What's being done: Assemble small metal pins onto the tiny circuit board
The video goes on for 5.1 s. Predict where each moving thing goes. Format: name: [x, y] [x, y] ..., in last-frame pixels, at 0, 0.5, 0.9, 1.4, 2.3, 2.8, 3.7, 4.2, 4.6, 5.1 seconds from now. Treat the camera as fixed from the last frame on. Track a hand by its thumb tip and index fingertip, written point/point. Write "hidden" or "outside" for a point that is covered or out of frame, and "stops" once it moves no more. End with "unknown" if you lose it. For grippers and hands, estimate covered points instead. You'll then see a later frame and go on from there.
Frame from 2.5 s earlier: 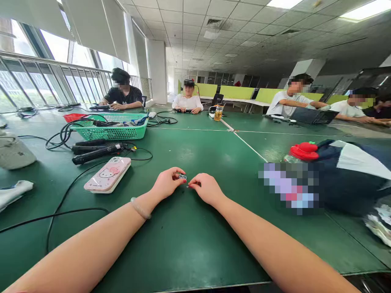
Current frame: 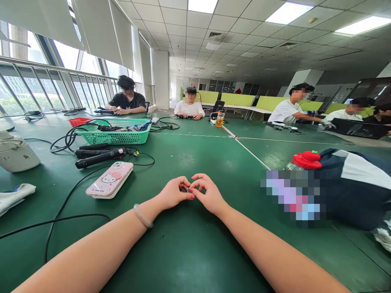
tiny circuit board: [188, 190] [182, 182] [184, 183] [188, 185] [189, 187] [186, 183] [187, 188] [185, 182] [187, 184] [189, 187]
left hand: [194, 198]/[188, 189] [187, 188]/[182, 183] [187, 189]/[182, 183] [191, 192]/[186, 186] [196, 193]/[186, 187] [194, 185]/[187, 182] [194, 197]/[188, 189] [193, 185]/[185, 182] [195, 190]/[187, 184] [196, 194]/[187, 187]
right hand: [191, 190]/[190, 191] [191, 198]/[188, 197] [188, 198]/[187, 202] [197, 188]/[196, 192] [194, 187]/[190, 189] [193, 192]/[190, 189] [192, 187]/[191, 191] [195, 189]/[195, 192] [194, 195]/[193, 198] [198, 184]/[195, 188]

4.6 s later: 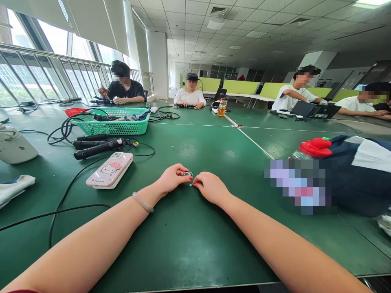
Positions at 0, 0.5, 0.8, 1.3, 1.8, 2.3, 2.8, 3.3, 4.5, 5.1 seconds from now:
tiny circuit board: [188, 173] [190, 176] [189, 177] [190, 174] [177, 167] hidden hidden hidden hidden hidden
left hand: [196, 179]/[188, 173] [197, 183]/[188, 175] [197, 185]/[189, 177] [196, 179]/[192, 173] [178, 171]/[180, 164] [148, 164]/[151, 161] [148, 165]/[151, 163] [149, 161]/[151, 157] [189, 178]/[189, 180] [196, 174]/[193, 175]
right hand: [195, 183]/[194, 187] [199, 173]/[196, 176] [195, 176]/[192, 179] [193, 178]/[194, 177] [191, 178]/[195, 181] [198, 174]/[199, 180] [199, 175]/[199, 179] [199, 176]/[199, 181] [194, 185]/[195, 177] [189, 184]/[190, 178]

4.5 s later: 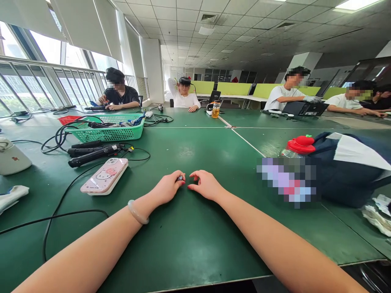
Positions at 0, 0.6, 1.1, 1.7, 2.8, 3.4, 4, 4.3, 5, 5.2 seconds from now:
left hand: [183, 181]/[184, 182] [189, 176]/[187, 177] [182, 175]/[184, 174] [182, 175]/[185, 171] [181, 177]/[186, 170] [186, 180]/[189, 172] [189, 182]/[191, 173] [188, 182]/[191, 173] [185, 182]/[191, 173] [182, 180]/[187, 177]
right hand: [189, 187]/[189, 179] [184, 186]/[185, 181] [183, 189]/[183, 185] [184, 186]/[187, 187] [189, 179]/[188, 179] [193, 175]/[190, 175] [191, 179]/[191, 170] [190, 180]/[190, 169] [190, 180]/[189, 165] [189, 186]/[188, 181]

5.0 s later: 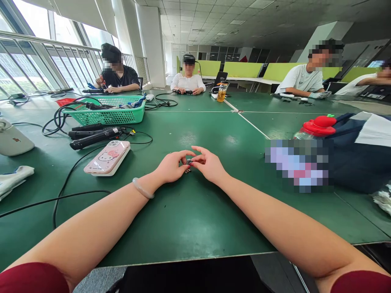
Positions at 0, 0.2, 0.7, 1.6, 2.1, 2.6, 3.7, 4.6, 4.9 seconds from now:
tiny circuit board: [189, 161] [183, 160] [185, 159] [187, 157] [185, 154] [186, 157] stops
left hand: [188, 165]/[194, 157] [184, 164]/[189, 160] [189, 165]/[188, 159] [193, 158]/[189, 158] [191, 157]/[185, 155] [192, 159]/[186, 155] [194, 167]/[188, 161] [192, 161]/[186, 156] [192, 164]/[186, 158]
right hand: [192, 164]/[191, 148] [192, 169]/[191, 164] [194, 163]/[194, 166] [194, 159]/[192, 159] [187, 170]/[185, 168] [192, 168]/[194, 171] [195, 159]/[195, 163] [189, 171]/[190, 172] [194, 167]/[194, 170]

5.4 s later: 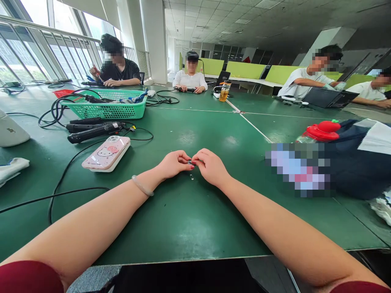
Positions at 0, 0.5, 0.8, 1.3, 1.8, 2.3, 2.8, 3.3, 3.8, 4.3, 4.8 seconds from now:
tiny circuit board: [190, 162] [191, 161] [186, 156] [186, 157] [188, 159] [189, 161] [189, 161] [189, 161] [190, 159] [191, 159] [181, 151]
small metal pin: [192, 178] [192, 178] [192, 178] [192, 178] [194, 163] [194, 156] hidden hidden hidden hidden hidden
left hand: [195, 170]/[188, 163] [196, 167]/[189, 161] [192, 159]/[185, 156] [192, 161]/[187, 156] [191, 162]/[187, 159] [192, 165]/[188, 161] [192, 168]/[189, 163] [192, 166]/[189, 162] [193, 160]/[190, 159] [195, 156]/[192, 158] [188, 151]/[186, 152]
right hand: [195, 160]/[192, 165] [191, 163]/[193, 160] [190, 174]/[193, 171] [193, 173]/[189, 174] [200, 163]/[192, 167] [197, 159]/[196, 161] [195, 161]/[191, 161] [198, 159]/[190, 159] [194, 163]/[193, 161] [193, 161]/[194, 162] [192, 162]/[194, 155]

